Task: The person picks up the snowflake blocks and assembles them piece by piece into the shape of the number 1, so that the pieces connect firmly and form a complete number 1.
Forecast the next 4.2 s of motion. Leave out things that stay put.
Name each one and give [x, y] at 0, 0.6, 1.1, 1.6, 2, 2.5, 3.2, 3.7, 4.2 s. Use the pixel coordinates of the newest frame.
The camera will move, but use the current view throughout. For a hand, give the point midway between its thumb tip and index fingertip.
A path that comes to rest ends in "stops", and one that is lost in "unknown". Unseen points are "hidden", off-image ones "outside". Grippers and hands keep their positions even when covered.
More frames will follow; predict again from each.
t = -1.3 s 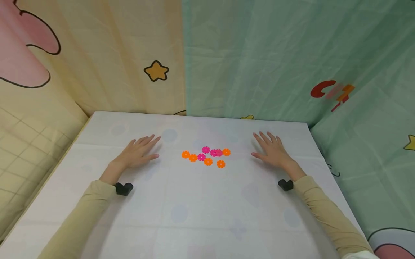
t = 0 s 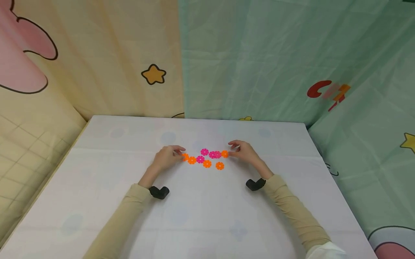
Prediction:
orange snowflake block: [185, 157] [185, 156] [184, 156] [186, 154] [191, 154] [200, 155] [206, 154] stops
orange snowflake block: [225, 154] [225, 153] [225, 153] [225, 152] [222, 150] [217, 149] [211, 148] stops
left hand: [182, 155] [183, 157] [183, 156] [183, 154] [188, 155] [197, 154] [204, 153] stops
right hand: [227, 150] [224, 154] [225, 153] [225, 151] [222, 150] [217, 148] [212, 148] stops

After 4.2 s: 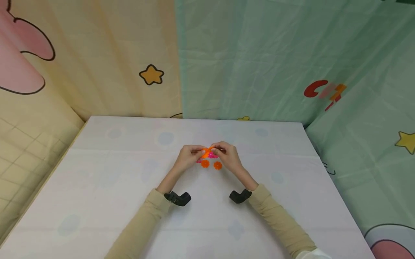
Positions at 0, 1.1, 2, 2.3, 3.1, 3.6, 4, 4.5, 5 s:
orange snowflake block: [206, 153] [200, 152] [195, 153] [195, 153] hidden hidden hidden hidden hidden
orange snowflake block: [210, 150] [205, 149] [200, 151] [201, 150] [201, 152] [204, 153] stops
orange snowflake block: [218, 165] [218, 165] [218, 165] [217, 165] [217, 155] [214, 147] [212, 149] stops
right hand: [210, 149] [212, 149] [216, 162] [216, 164] [217, 154] [213, 146] [211, 148] stops

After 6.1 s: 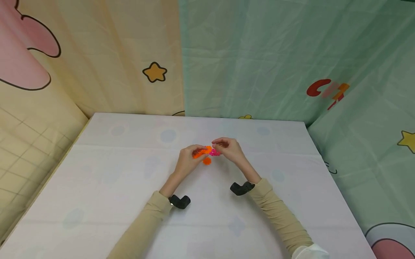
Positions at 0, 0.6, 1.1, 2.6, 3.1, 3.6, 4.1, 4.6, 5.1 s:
pink snowflake block: [217, 153] [217, 153] [217, 152] [216, 143] [212, 143] [211, 143] [210, 144] stops

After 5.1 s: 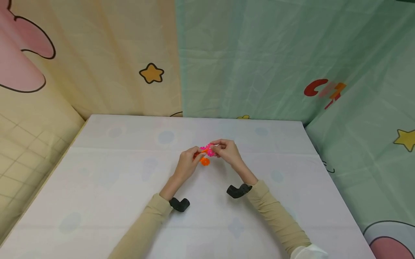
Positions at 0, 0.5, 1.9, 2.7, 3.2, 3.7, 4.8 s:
orange snowflake block: [204, 151] [202, 151] [191, 149] [186, 148] [185, 151] hidden hidden
pink snowflake block: [210, 147] [208, 147] [196, 145] [192, 144] [191, 146] [194, 148] [201, 151]
orange snowflake block: [206, 162] [206, 162] [206, 162] [204, 162] [206, 163] [208, 159] [208, 147]
left hand: [203, 156] [202, 151] [194, 149] [189, 147] [189, 148] [191, 151] [199, 155]
right hand: [210, 146] [209, 144] [207, 150] [203, 159] [203, 162] [207, 157] [208, 145]

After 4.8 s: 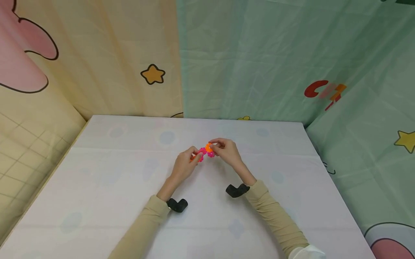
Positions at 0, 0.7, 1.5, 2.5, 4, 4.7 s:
pink snowflake block: [202, 151] [202, 150] [204, 152] [202, 150] [191, 149] [191, 149]
orange snowflake block: [209, 147] [208, 150] [210, 153] [208, 150] [198, 146] [197, 146]
left hand: [200, 156] [201, 156] [203, 159] [202, 154] [194, 149] [194, 149]

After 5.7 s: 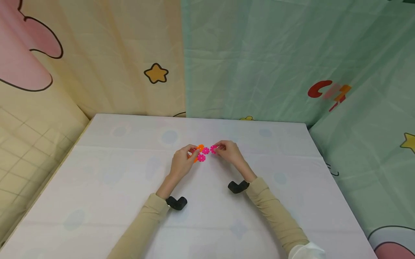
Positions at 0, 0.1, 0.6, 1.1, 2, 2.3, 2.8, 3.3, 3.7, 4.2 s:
orange snowflake block: [201, 147] [201, 147] [202, 148] [205, 150] [205, 151] [205, 152] [204, 152] [202, 152] [199, 152] [192, 149]
pink snowflake block: [214, 149] [214, 147] [212, 144] [210, 144] [209, 147] [208, 149] [208, 149] [207, 148] [204, 148] [198, 145]
right hand: [213, 149] [213, 147] [211, 143] [209, 142] [209, 145] [208, 148] [208, 147] [206, 146] stops

